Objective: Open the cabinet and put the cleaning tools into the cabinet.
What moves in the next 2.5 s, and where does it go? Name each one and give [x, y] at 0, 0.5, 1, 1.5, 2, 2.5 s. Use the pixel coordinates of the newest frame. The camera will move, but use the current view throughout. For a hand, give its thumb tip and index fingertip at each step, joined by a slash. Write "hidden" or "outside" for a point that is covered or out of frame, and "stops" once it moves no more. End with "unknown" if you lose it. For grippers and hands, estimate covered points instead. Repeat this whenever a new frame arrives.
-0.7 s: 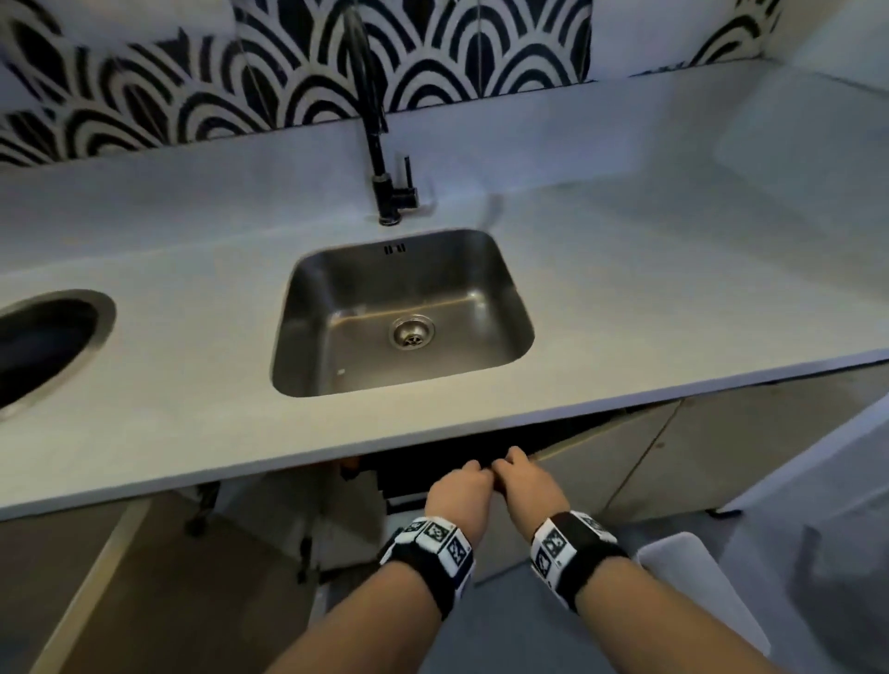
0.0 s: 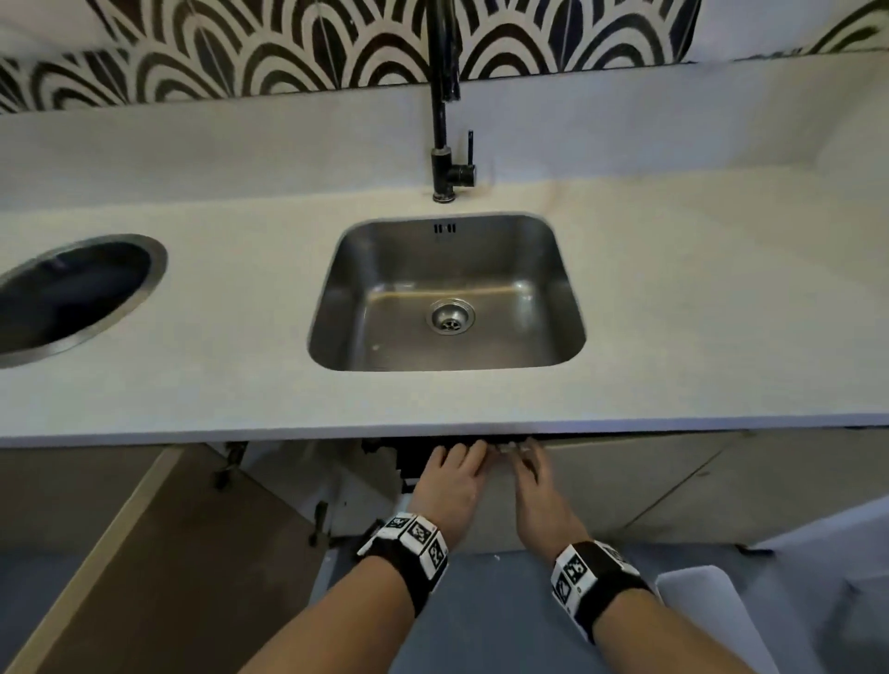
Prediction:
beige cabinet door, left-hinged: [181, 577] [181, 577] outside [107, 641] [236, 518] [283, 468]
left hand: [469, 506]/[479, 479] [220, 499]/[217, 472] [69, 623]/[86, 608] [255, 591]/[258, 535] [359, 490]/[356, 479] [365, 457]/[356, 444]
right hand: [529, 498]/[507, 442] [315, 513]/[314, 512] [194, 552]/[197, 539] [269, 673]/[280, 597] [399, 524]/[391, 509] [420, 465]/[413, 466]

